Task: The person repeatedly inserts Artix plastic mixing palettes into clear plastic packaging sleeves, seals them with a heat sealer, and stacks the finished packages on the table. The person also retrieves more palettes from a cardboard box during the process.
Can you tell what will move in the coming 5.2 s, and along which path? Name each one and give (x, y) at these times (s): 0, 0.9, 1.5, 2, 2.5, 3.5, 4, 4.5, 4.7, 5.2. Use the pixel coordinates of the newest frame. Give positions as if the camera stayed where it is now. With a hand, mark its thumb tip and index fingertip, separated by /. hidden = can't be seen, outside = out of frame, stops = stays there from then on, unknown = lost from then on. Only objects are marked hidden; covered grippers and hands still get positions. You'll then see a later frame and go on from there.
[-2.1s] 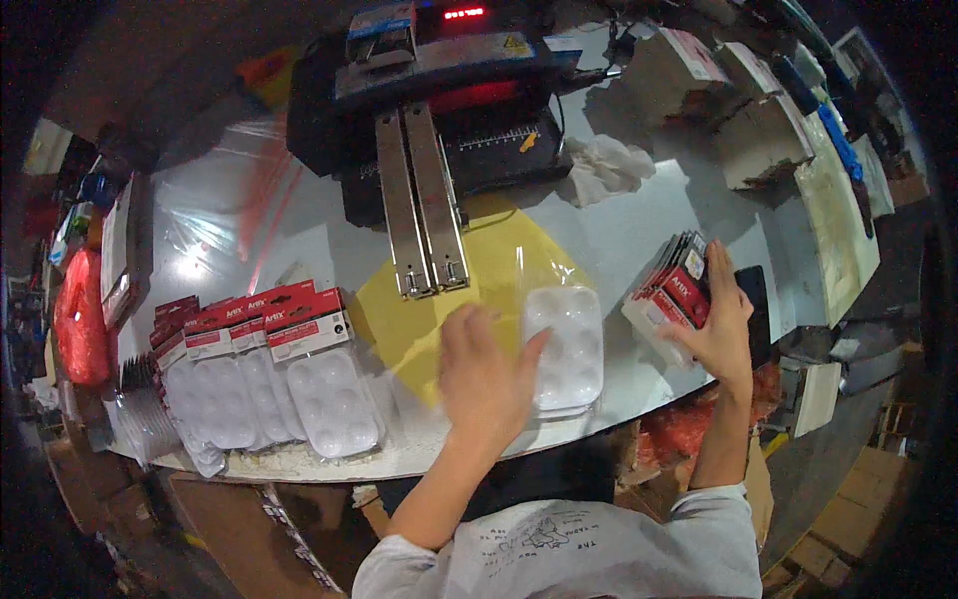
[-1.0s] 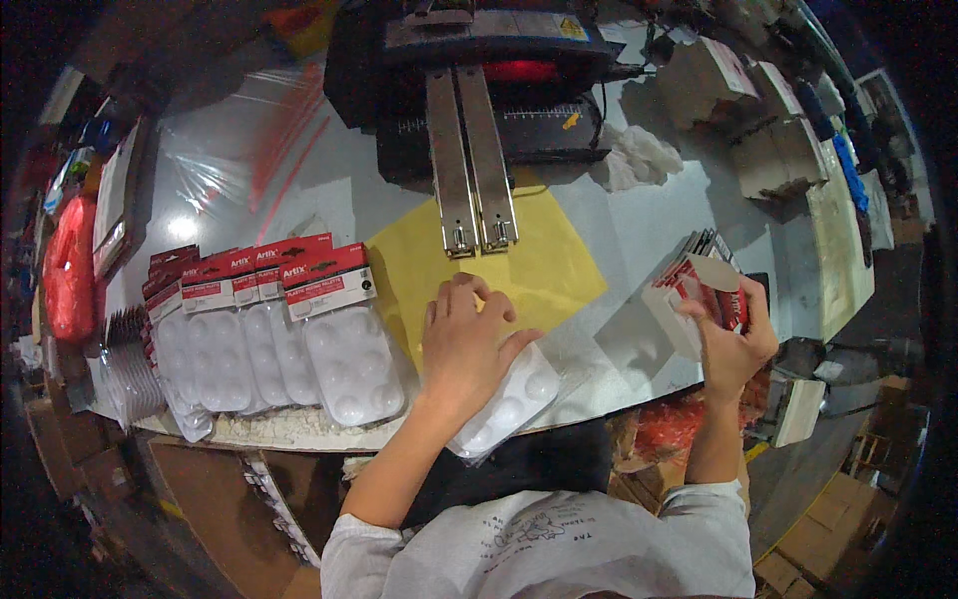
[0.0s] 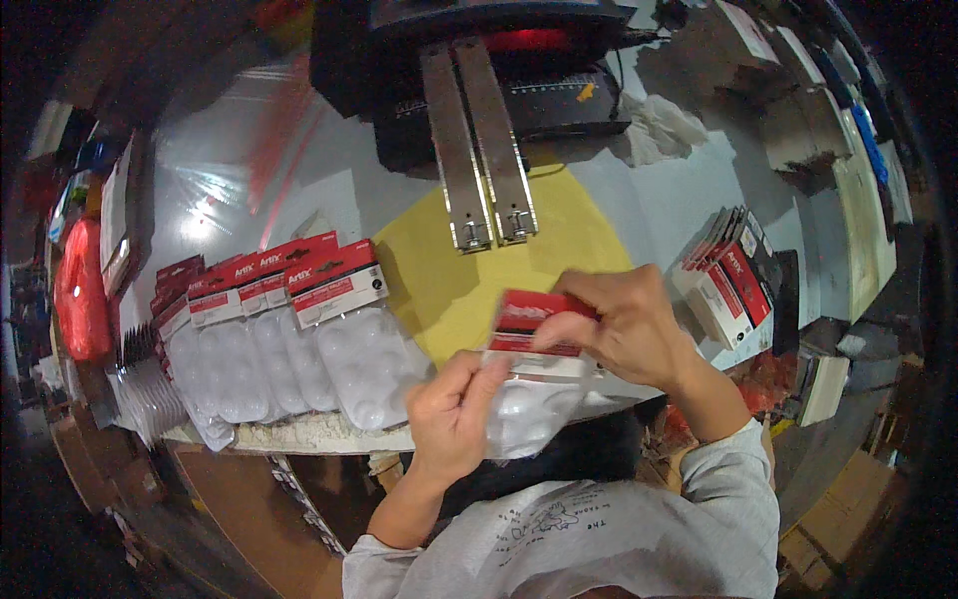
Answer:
white palette in clear sleeve: (527, 407) (504, 371) (502, 329) (320, 383) (336, 363) (336, 363) (336, 363) (336, 363) (336, 363) hidden
white palette in clear sleeve: hidden hidden (506, 401) (506, 401) (506, 401) (525, 418) (509, 402) (510, 398) (501, 337) (383, 357)
red Artix header card: (542, 334) (483, 272) (472, 226) (325, 285) (315, 279) (315, 279) (315, 279) (315, 279) (315, 279) hidden
red Artix header card: hidden hidden hidden hidden (722, 286) (545, 338) (508, 312) (486, 296) (468, 230) (353, 275)
left hand: (493, 361)/(489, 366) (423, 297)/(440, 308) (428, 258)/(442, 271) (393, 292)/(342, 267) (463, 349)/(430, 317) (502, 371)/(500, 368) (458, 354)/(465, 356) (438, 333)/(449, 340) (426, 269)/(441, 280) (399, 328)/(357, 306)
right hand: (538, 322)/(568, 303) (554, 284)/(550, 294) (554, 236)/(548, 247) (734, 250)/(759, 198) (719, 293)/(757, 219) (525, 358)/(551, 317) (568, 307)/(572, 297) (561, 315)/(557, 328) (551, 250)/(538, 260) (721, 294)/(769, 233)

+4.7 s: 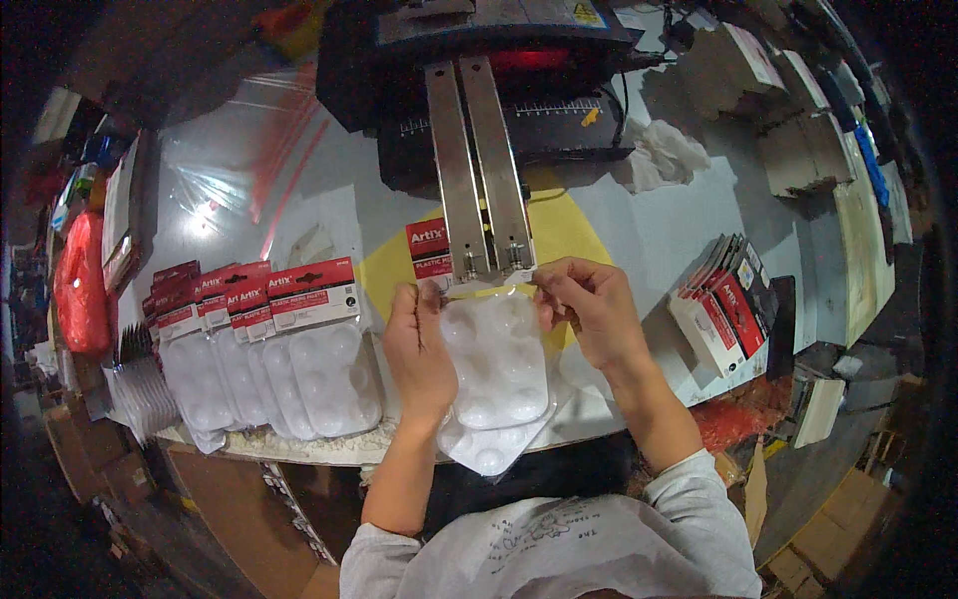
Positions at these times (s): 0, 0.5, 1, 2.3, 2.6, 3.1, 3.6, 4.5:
white palette in clear sleeve: (495, 359) (386, 379) stops
white palette in clear sleeve: (498, 437) (498, 437) (508, 426) (521, 474) (527, 451) (520, 430) (498, 433) (498, 352)
red Artix header card: (467, 252) (359, 296) stops
red Artix header card: hidden (720, 314) (718, 315) (567, 378) (558, 378) (515, 346) (492, 341) (467, 251)
left hand: (424, 289)/(438, 300) (395, 346)/(354, 322) (487, 367)/(486, 361) (508, 407)/(514, 400) (502, 396)/(505, 390) (453, 382)/(467, 388) (430, 372)/(447, 373) (415, 289)/(435, 295)
right hand: (548, 275)/(535, 284) (716, 321)/(767, 261) (707, 330)/(760, 269) (559, 385)/(568, 350) (546, 393)/(559, 366) (570, 338)/(573, 335) (568, 376)/(559, 380) (549, 273)/(539, 283)

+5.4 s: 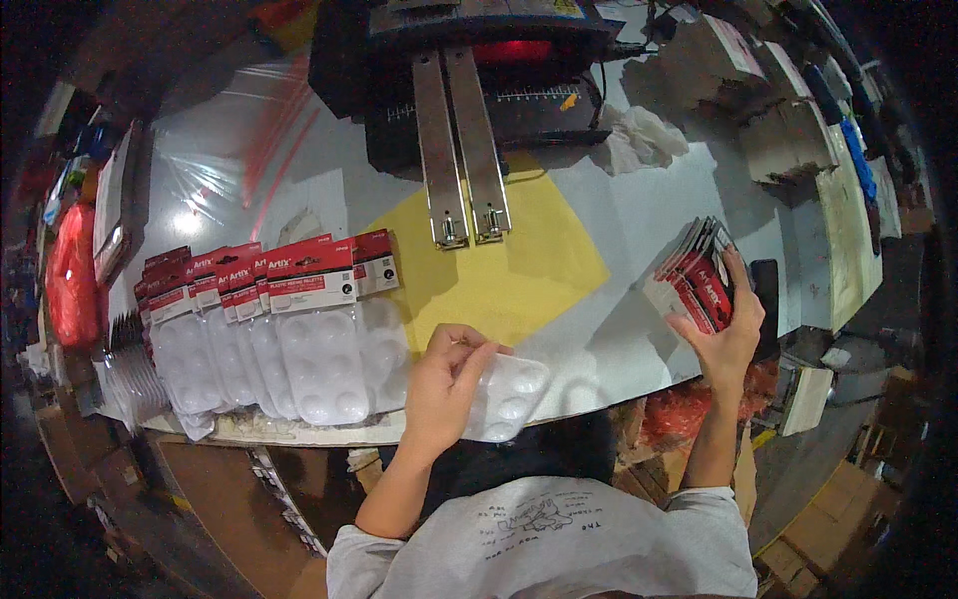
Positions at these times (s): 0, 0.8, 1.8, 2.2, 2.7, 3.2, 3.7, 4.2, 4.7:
white palette in clear sleeve: (501, 397) (497, 414) (468, 324) (365, 365) (334, 352) (239, 349) (182, 367) hidden hidden
red Artix header card: (696, 295) (529, 345) (451, 231) (339, 269) (328, 259) (223, 274) (170, 304) hidden hidden
pile of packaged palettes: (239, 338) (239, 338) (239, 338) (239, 338) (224, 349) (175, 359) (141, 373) hidden hidden
left hand: (490, 352)/(481, 344) (486, 371)/(487, 370) (406, 263)/(419, 281) (307, 305)/(295, 283) (406, 316)/(370, 267) (283, 297)/(249, 267) (210, 337)/(186, 306) (180, 361)/(159, 326) (321, 216)/(308, 153)
right hand: (674, 317)/(733, 257) (519, 344)/(533, 320) (529, 252)/(515, 262) (658, 267)/(689, 220) (686, 289)/(732, 230) (699, 267)/(736, 216) (712, 271)/(748, 218) outside (634, 541)/(639, 541)

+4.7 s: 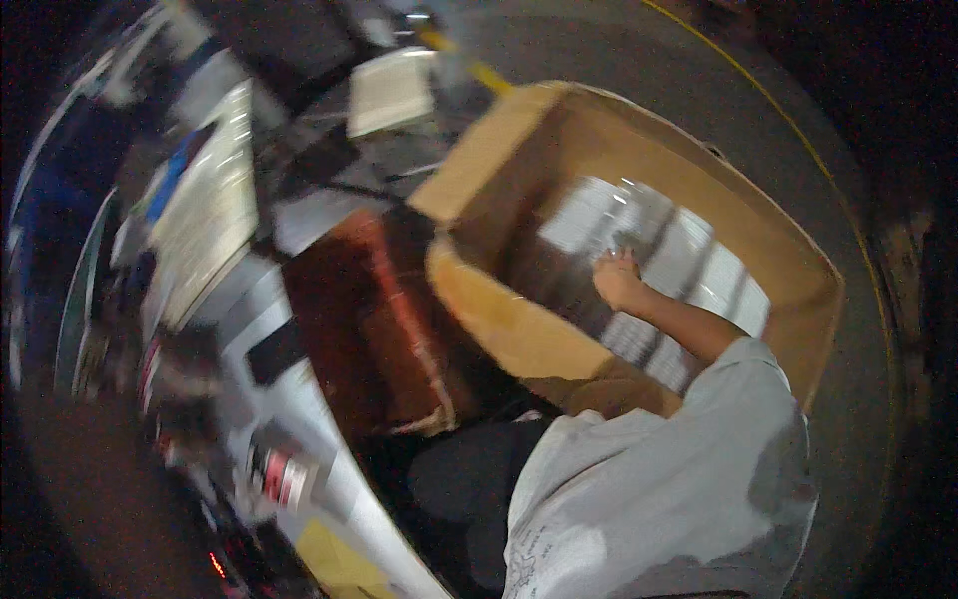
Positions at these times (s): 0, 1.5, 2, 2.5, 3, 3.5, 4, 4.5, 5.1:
stack of sleeved white palettes: hidden hidden hidden hidden (619, 224) (448, 418) outside outside outside
stack of sleeved white palettes: hidden hidden hidden hidden (628, 218) (475, 362) outside outside (363, 589)
left hand: outside (563, 351)/(573, 330) (573, 347)/(584, 322) (574, 349)/(584, 326) (583, 348)/(589, 322) (419, 482)/(395, 407) (467, 577)/(450, 536) (463, 590)/(449, 563) (472, 575)/(458, 575)
right hand: (591, 298)/(594, 282) (625, 253)/(638, 214) (636, 255)/(642, 218) (637, 254)/(643, 213) (631, 249)/(648, 216) (513, 376)/(457, 395) (420, 577)/(410, 579) outside/(405, 594) (397, 588)/(357, 578)

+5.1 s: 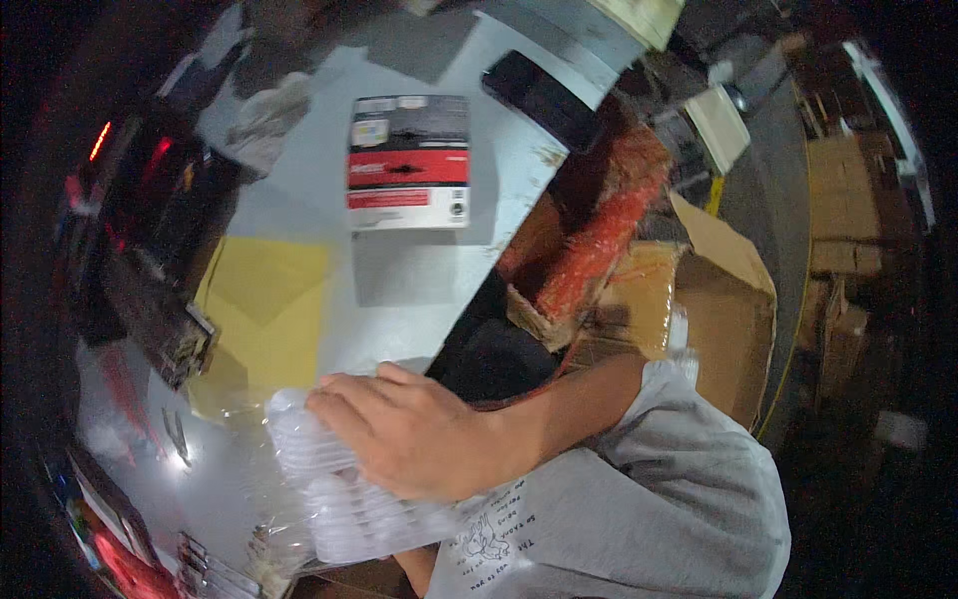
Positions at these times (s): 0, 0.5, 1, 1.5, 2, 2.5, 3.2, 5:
stack of sleeved white palettes: (367, 512) (318, 510) (293, 477) (287, 470) stops
stack of sleeved white palettes: (329, 434) (283, 404) (292, 411) (267, 425) stops
crumpled white cloth: (269, 120) (269, 120) (269, 120) (264, 135) (286, 95) (256, 127) stops
white palette in clear sleeve: hidden hidden (313, 464) (317, 455) (317, 455) (317, 455) (324, 446) (259, 463)
red Artix header card: hidden hidden hidden hidden hidden (420, 187) (267, 364) (224, 387)
left hand: (400, 483)/(349, 452) (365, 517)/(307, 504) (322, 448)/(283, 437) (277, 462)/(254, 455) (268, 459)/(258, 458) (256, 462)/(259, 470) (272, 424)/(281, 402) (246, 432)/(263, 429)
right hand: (369, 463)/(326, 403) (372, 384)/(355, 302) (382, 357)/(361, 275) (259, 137)/(237, 103) (284, 97)/(270, 86) (370, 42)/(382, 31) (248, 362)/(242, 318) (275, 358)/(292, 369)

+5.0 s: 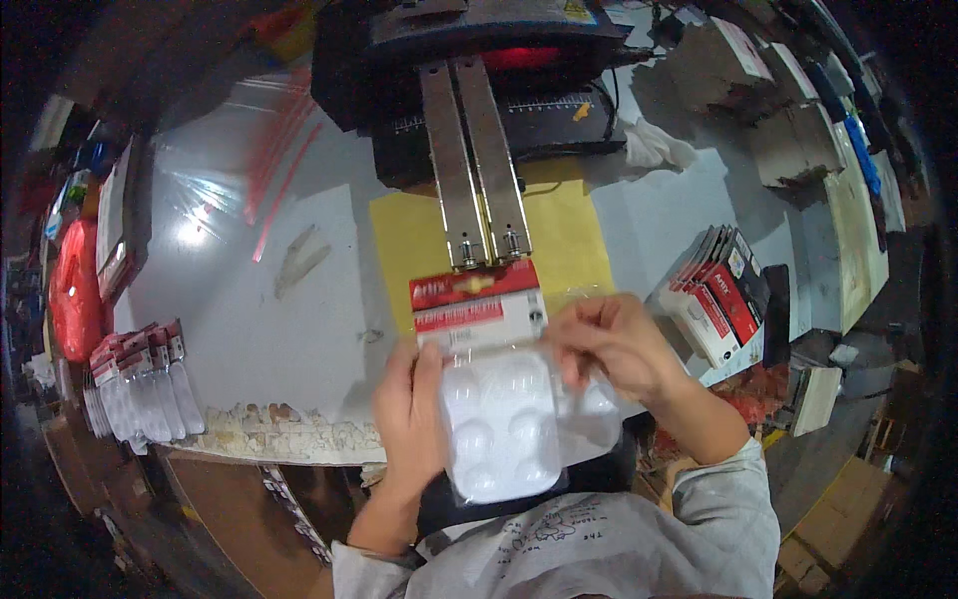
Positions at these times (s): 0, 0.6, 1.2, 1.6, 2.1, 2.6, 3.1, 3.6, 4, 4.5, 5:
white palette in clear sleeve: (500, 419) (370, 391) (301, 396) stops
red Artix header card: (477, 305) (337, 288) (260, 328) stops
white palette in clear sleeve: hidden (473, 423) (525, 440) (514, 439) (520, 438) (498, 435) (497, 360) (313, 402) (295, 388) (246, 393) (246, 393)
red Artix header card: hidden (707, 310) (567, 343) (543, 353) (525, 360) (483, 332) (464, 245) (276, 333) (272, 315) (262, 329) (262, 329)
white palette in clear sleeve: hidden hidden hidden hidden hidden hidden (412, 436) (412, 436) (412, 436) (387, 439) (521, 433)
red Artix header card: hidden hidden hidden hidden hidden hidden hidden (710, 305) (723, 290) (748, 286) (568, 349)
left hand: (432, 352)/(445, 360) (322, 321)/(324, 325) (479, 394)/(482, 394) (487, 386)/(485, 385) (485, 387)/(481, 384) (424, 365)/(436, 371) (417, 286)/(428, 305) (377, 384)/(338, 372) (387, 421)/(333, 392) (349, 408)/(343, 409) (510, 390)/(512, 383)
right hand: (556, 333)/(555, 352) (688, 280)/(723, 220) (569, 363)/(586, 301) (512, 377)/(541, 334) (518, 347)/(534, 317) (565, 355)/(557, 366) (548, 266)/(543, 271) (709, 295)/(749, 254) (713, 283)/(747, 254) (737, 281)/(766, 255) (547, 353)/(567, 312)

